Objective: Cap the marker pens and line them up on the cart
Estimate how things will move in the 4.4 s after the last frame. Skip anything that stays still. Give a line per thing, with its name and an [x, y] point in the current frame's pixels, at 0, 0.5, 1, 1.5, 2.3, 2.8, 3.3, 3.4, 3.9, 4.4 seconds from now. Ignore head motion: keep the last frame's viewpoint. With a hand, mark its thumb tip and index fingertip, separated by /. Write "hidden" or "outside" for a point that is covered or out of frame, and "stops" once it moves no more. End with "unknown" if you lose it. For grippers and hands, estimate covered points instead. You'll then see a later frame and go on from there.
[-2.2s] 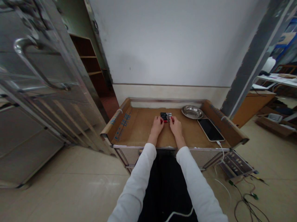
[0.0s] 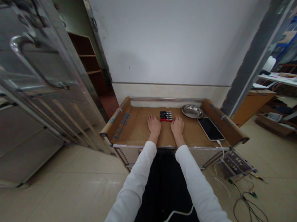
left hand: [156, 120]/[155, 115] [157, 120]/[155, 116] [156, 120]/[155, 116] [157, 120]/[156, 118] [158, 120]/[159, 116] [162, 123]/[164, 120] [164, 122]/[165, 121] [164, 122]/[164, 121] stops
right hand: [175, 121]/[174, 116] [174, 122]/[174, 118] [174, 122]/[174, 118] [174, 121]/[174, 119] [175, 121]/[175, 119] [171, 122]/[169, 121] [171, 122]/[169, 121] [170, 122]/[169, 121] [170, 119]/[169, 118] [168, 121]/[166, 120]

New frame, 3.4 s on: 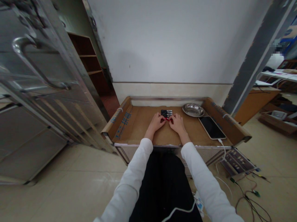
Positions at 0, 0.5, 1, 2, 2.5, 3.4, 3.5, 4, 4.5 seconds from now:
red marker pen: [167, 119] [167, 118] [167, 118] [167, 119] [166, 117] [154, 115] [154, 116] stops
left hand: [165, 121]/[165, 120] [164, 119]/[165, 118] [165, 119]/[166, 118] [166, 120]/[166, 120] [165, 118]/[166, 117] [154, 116]/[154, 116] stops

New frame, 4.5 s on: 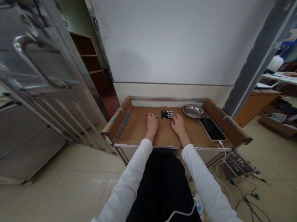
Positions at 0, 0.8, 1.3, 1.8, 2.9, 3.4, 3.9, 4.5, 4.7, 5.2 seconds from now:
black marker pen: [167, 117] [167, 117] [167, 117] [167, 117] [165, 117] [153, 117] stops
left hand: [154, 118]/[155, 116] [163, 120]/[164, 119] [165, 121]/[165, 120] [164, 121]/[168, 116] [165, 119]/[166, 117] [153, 118]/[155, 117] [155, 119]/[156, 116] [162, 123]/[165, 122] [163, 121]/[166, 118] [164, 119]/[167, 117]
right hand: [173, 121]/[171, 118] [172, 121]/[171, 119] [170, 121]/[169, 121] [170, 120]/[168, 119] [170, 120]/[168, 111] [172, 121]/[170, 115] [172, 121]/[170, 116] [172, 121]/[170, 119] stops

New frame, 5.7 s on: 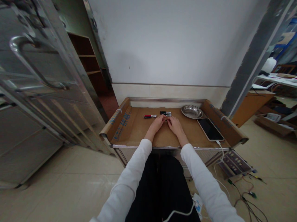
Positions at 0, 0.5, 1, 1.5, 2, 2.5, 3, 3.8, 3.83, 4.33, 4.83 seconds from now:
black marker pen: [166, 117] [166, 117] [167, 121] [165, 119] [153, 117] [151, 120] stops
left hand: [164, 121]/[167, 118] [166, 121]/[167, 114] [167, 123]/[167, 120] [166, 121]/[166, 119] [153, 119]/[153, 118] [151, 121]/[151, 118] [152, 120]/[151, 118] [162, 120]/[164, 117] [161, 120]/[163, 117] [162, 117]/[164, 117] [164, 118]/[167, 116]
right hand: [168, 121]/[167, 120] [171, 118]/[170, 118] [175, 119]/[174, 118] [173, 119]/[170, 115] [170, 121]/[172, 111] [171, 121]/[170, 114] [169, 122]/[167, 115] [170, 119]/[167, 114] [171, 119]/[168, 113] [170, 118]/[170, 116] [169, 118]/[169, 118]

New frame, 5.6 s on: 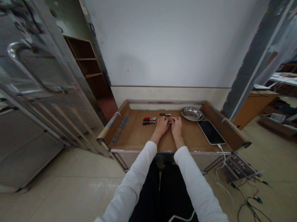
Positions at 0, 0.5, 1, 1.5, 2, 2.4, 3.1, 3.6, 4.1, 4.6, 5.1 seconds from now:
black marker pen: [168, 121] [166, 119] [153, 122] [150, 124] stops
left hand: [168, 123]/[169, 121] [167, 122]/[168, 119] [156, 123]/[155, 122] [153, 124]/[151, 122] [153, 125]/[152, 123] [163, 122]/[164, 120] [165, 120]/[165, 119] [165, 120]/[166, 120] [165, 120]/[166, 120] [166, 120]/[167, 114] [168, 121]/[169, 115]
right hand: [173, 119]/[170, 118] [173, 120]/[169, 118] [169, 123]/[168, 116] [168, 122]/[167, 122] [167, 120]/[164, 115] [169, 120]/[167, 117] [172, 120]/[172, 120] [173, 121]/[172, 120] [172, 121]/[171, 120] [172, 119]/[172, 118] [171, 121]/[169, 119]

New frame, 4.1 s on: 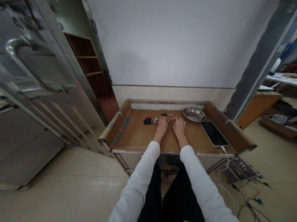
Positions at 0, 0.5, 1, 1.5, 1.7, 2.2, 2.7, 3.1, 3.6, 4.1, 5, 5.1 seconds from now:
black marker pen: [167, 115] [168, 115] [170, 118] [168, 121] [164, 121] [161, 119] [150, 124] [149, 125] [149, 125] [149, 125] [151, 125] [152, 125]
left hand: [167, 120]/[168, 121] [168, 121]/[169, 114] [170, 121]/[171, 115] [169, 124]/[169, 122] [165, 122]/[167, 120] [164, 122]/[165, 119] [153, 125]/[151, 123] [164, 124]/[164, 121] [166, 125]/[168, 123] [166, 125]/[168, 123] [146, 130]/[146, 124] [147, 129]/[148, 124]
right hand: [174, 121]/[173, 120] [174, 120]/[173, 119] [173, 122]/[171, 119] [175, 122]/[173, 120] [176, 122]/[174, 120] [169, 125]/[167, 115] [172, 126]/[171, 124] [173, 126]/[172, 123] [174, 126]/[174, 123] [175, 127]/[174, 124] [173, 127]/[172, 124] [173, 126]/[171, 125]

